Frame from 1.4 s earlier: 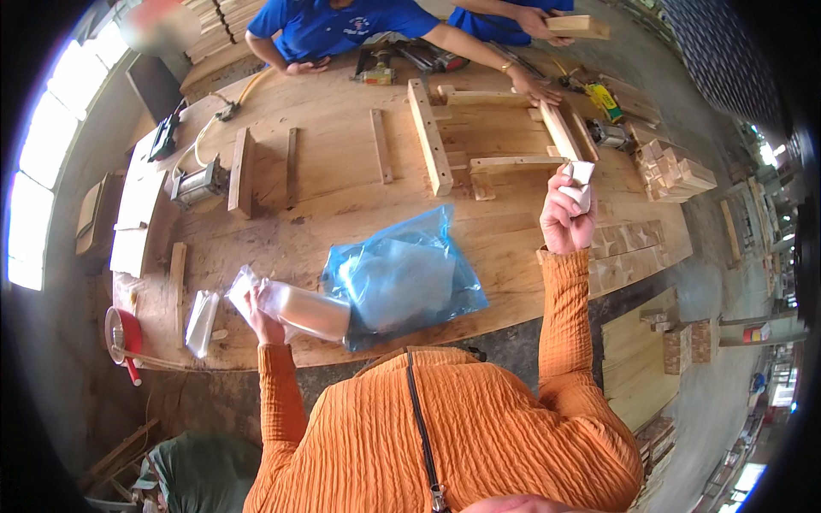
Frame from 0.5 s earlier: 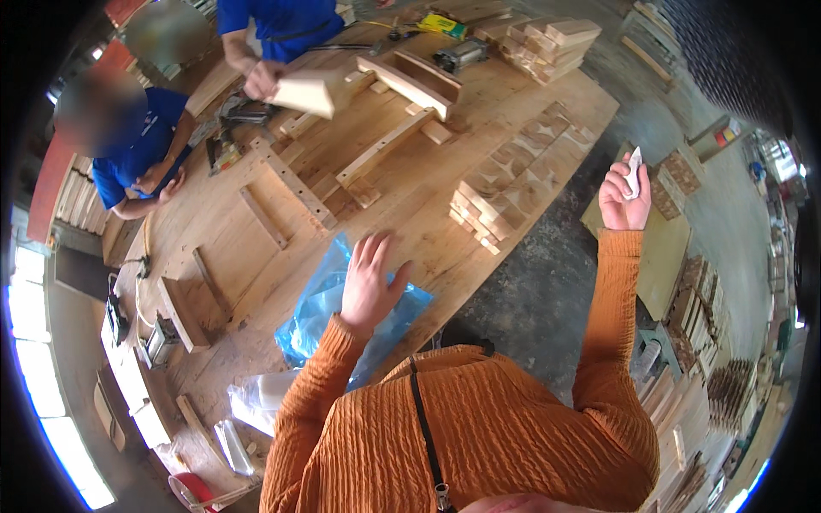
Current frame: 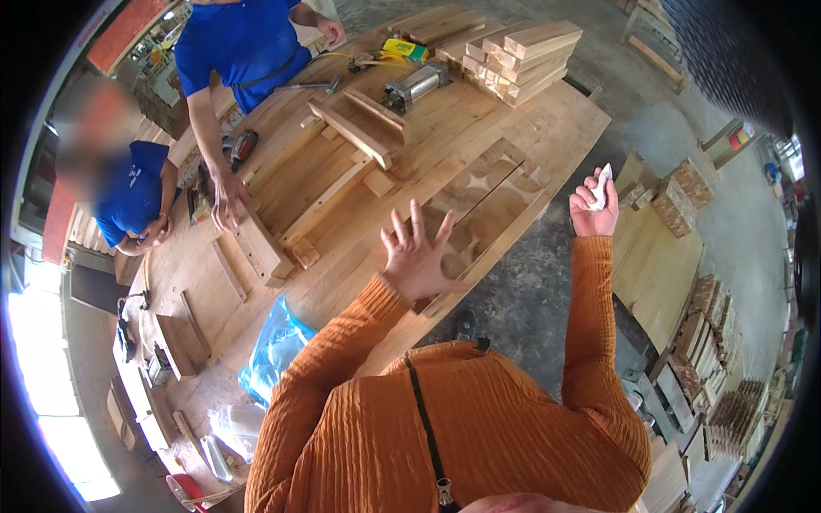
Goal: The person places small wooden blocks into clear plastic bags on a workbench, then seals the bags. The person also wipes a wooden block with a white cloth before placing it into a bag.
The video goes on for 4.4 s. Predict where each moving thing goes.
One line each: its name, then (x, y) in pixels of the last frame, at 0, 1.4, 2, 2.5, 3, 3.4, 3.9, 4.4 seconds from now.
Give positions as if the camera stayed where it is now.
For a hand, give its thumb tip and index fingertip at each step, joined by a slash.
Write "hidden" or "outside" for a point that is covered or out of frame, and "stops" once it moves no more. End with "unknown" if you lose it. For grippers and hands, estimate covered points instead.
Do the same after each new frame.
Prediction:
small white glue pouch: (600, 187) (581, 155) (556, 121) (560, 41) (533, 29) (553, 28) (541, 35) (496, 84)
pair of wooden blocks: (472, 190) (460, 232) (459, 217) (460, 177) (455, 168) (432, 159) (424, 160) (308, 210)
left hand: (464, 292)/(448, 216) (532, 194)/(522, 165) (501, 241)/(499, 174) (487, 220)/(449, 146) (480, 219)/(438, 145) (466, 218)/(413, 146) (461, 222)/(397, 149) (373, 243)/(329, 226)
right hand: (612, 180)/(601, 169) (593, 145)/(575, 140) (560, 123)/(548, 105) (563, 26)/(527, 22) (523, 26)/(502, 18) (543, 24)/(523, 13) (531, 33)/(512, 23) (502, 56)/(469, 60)

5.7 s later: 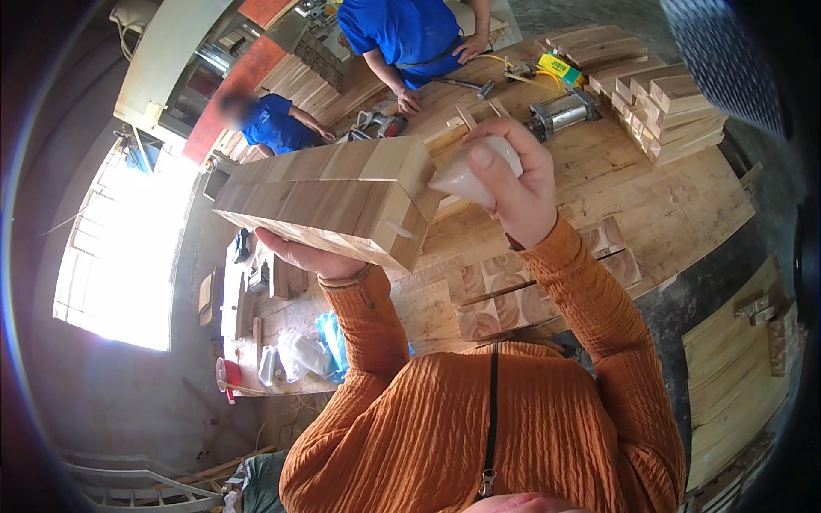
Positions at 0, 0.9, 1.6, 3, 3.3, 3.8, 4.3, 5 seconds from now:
small white glue pouch: (475, 173) (598, 195) (621, 221) (545, 322) (482, 326) (471, 329) (465, 319) (465, 319)
blue plastic bag: (333, 344) (333, 344) (333, 344) (302, 339) (278, 347) (298, 340) (278, 344) (369, 325)
pair of wooden blocks: (333, 199) (385, 161) (420, 161) (387, 212) (387, 212) (387, 212) hidden hidden
left hand: (261, 230)/(282, 178) (362, 137)/(362, 132) (452, 168)/(427, 149) (336, 323)/(337, 320) (331, 297)/(333, 294) (339, 322)/(345, 322) (321, 324)/(330, 324) (341, 328)/(346, 312)
right hand: (468, 154)/(463, 148) (607, 174)/(579, 169) (617, 217)/(589, 197) (550, 333)/(534, 302) (456, 335)/(458, 317) (453, 328)/(463, 312) (411, 353)/(422, 340) (378, 331)/(400, 315)

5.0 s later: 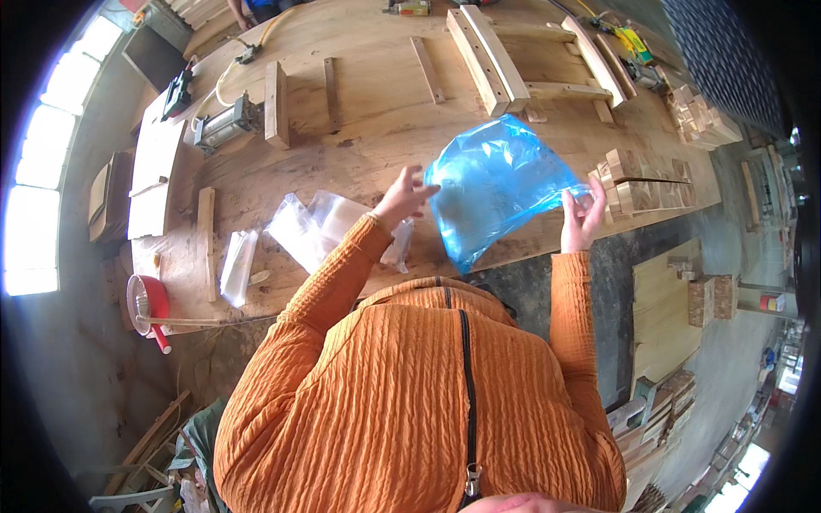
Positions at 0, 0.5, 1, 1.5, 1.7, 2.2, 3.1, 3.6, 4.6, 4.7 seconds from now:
blue plastic bag: (498, 186) (501, 190) (516, 209) (499, 192) (495, 202) (535, 175) (509, 194) (504, 192) (519, 200) (513, 199)
left hand: (439, 186)/(421, 168) (453, 187)/(434, 159) (517, 159)/(527, 133) (468, 156)/(490, 150) (430, 154)/(432, 145) (479, 214)/(484, 155) (463, 233)/(474, 187) (464, 217)/(478, 214) (445, 183)/(468, 175) (440, 182)/(459, 175)
right hand: (566, 190)/(589, 177) (564, 183)/(579, 174) (524, 205)/(523, 197) (496, 239)/(492, 234) (526, 187)/(522, 180) (534, 185)/(523, 181) (472, 171)/(461, 155) (472, 191)/(457, 179) (517, 217)/(511, 205) (510, 211)/(507, 198)

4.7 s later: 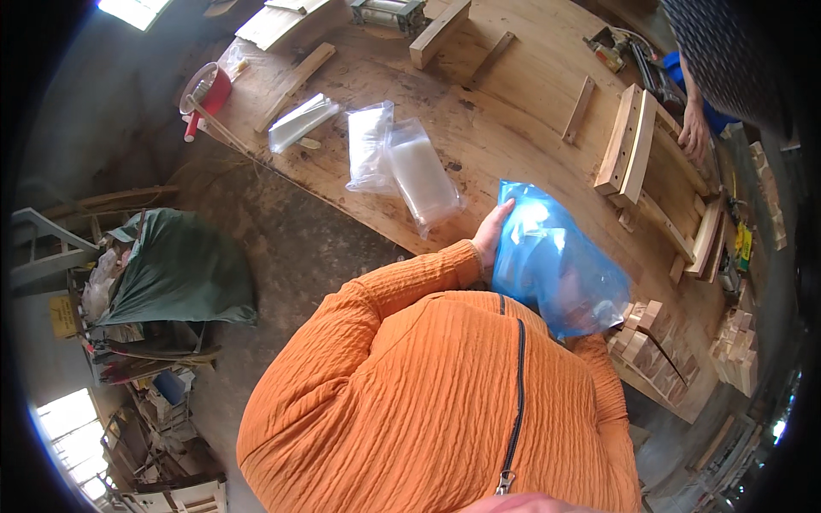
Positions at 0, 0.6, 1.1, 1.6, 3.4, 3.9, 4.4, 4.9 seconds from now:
blue plastic bag: (554, 260) (520, 201) stops
stack of clear plastic bags: (545, 267) (618, 211) (686, 147) (504, 226) (380, 237) (384, 244) (411, 225) (406, 215)
left hand: (510, 197)/(529, 205) (668, 256)/(686, 219) (677, 126)/(678, 123) (466, 235)/(489, 212) (363, 225)/(394, 216) (373, 233)/(397, 224) (386, 184)/(406, 177) (386, 207)/(398, 198)
right hand: (544, 267)/(550, 255) (607, 217)/(612, 202) (708, 159)/(704, 139) (548, 206)/(549, 167) (427, 211)/(411, 194) (435, 221)/(428, 226) (439, 226)/(450, 173) (435, 230)/(439, 196)

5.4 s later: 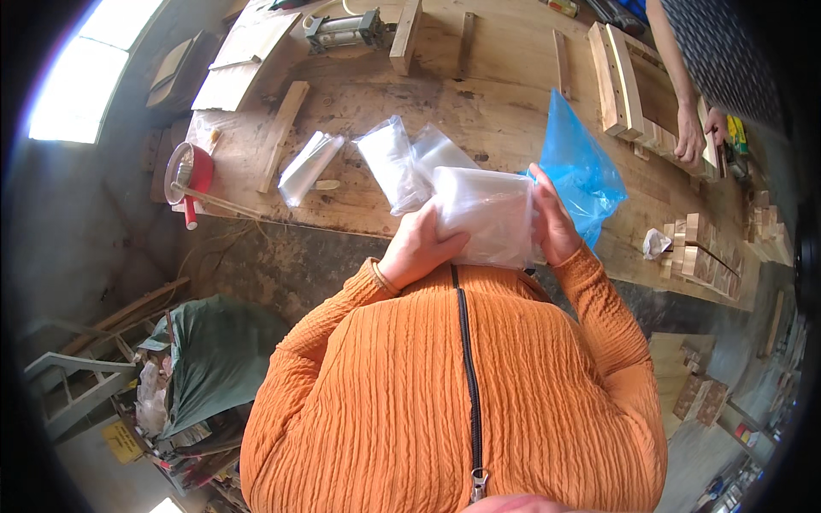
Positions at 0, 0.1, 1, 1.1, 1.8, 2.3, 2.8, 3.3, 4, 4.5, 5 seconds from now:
stack of clear plastic bags: (484, 217) (485, 210) (482, 231) (482, 220) (445, 195) (448, 172) (439, 158) (515, 207) (518, 196) (503, 165) (455, 190)
single clear plastic bag: hidden hidden hidden hidden hidden hidden hidden hidden hidden (545, 219) (493, 218)
left hand: (467, 240)/(458, 204) (469, 236)/(462, 198) (457, 249)/(464, 214) (450, 218)/(454, 195) (428, 199)/(437, 188) (441, 182)/(440, 171) (454, 162)/(460, 162) (489, 252)/(506, 212) (524, 194)/(538, 200) (496, 171)/(518, 179) (444, 163)/(465, 174)
right hand: (542, 183)/(527, 171) (514, 199)/(518, 166) (511, 252)/(502, 203) (511, 236)/(499, 214) (457, 238)/(456, 196) (479, 193)/(483, 169) (465, 208)/(454, 168) (500, 219)/(514, 195) (543, 234)/(530, 225) (636, 186)/(629, 199) (491, 180)/(494, 162)

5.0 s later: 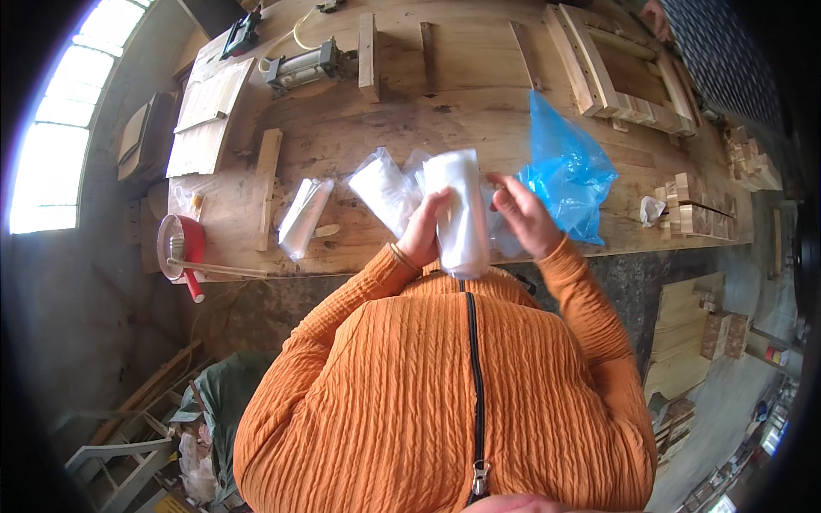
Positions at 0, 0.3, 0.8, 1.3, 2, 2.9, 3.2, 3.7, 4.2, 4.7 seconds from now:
stack of clear plastic bags: (458, 212) (448, 205) (560, 157) (557, 164) (491, 163) (471, 153) (470, 153) (472, 162) (465, 172) (453, 182)
single clear plastic bag: (500, 231) (485, 209) (445, 227) (444, 233) (435, 139) (412, 132) (418, 129) (431, 122) (426, 138) (430, 146)
left hand: (443, 189)/(463, 193) (439, 213)/(447, 199) (391, 189)/(430, 195) (471, 206)/(484, 173) (427, 142)/(437, 151) (408, 156)/(414, 116) (390, 139)/(402, 108) (386, 149)/(405, 112) (390, 147)/(385, 132) (398, 163)/(411, 138)
right hand: (495, 199)/(490, 177) (438, 237)/(444, 201) (595, 170)/(564, 128) (587, 191)/(561, 139) (478, 178)/(486, 148) (453, 188)/(461, 123) (443, 190)/(447, 137) (450, 191)/(456, 140) (452, 193)/(461, 150) (444, 197)/(457, 158)

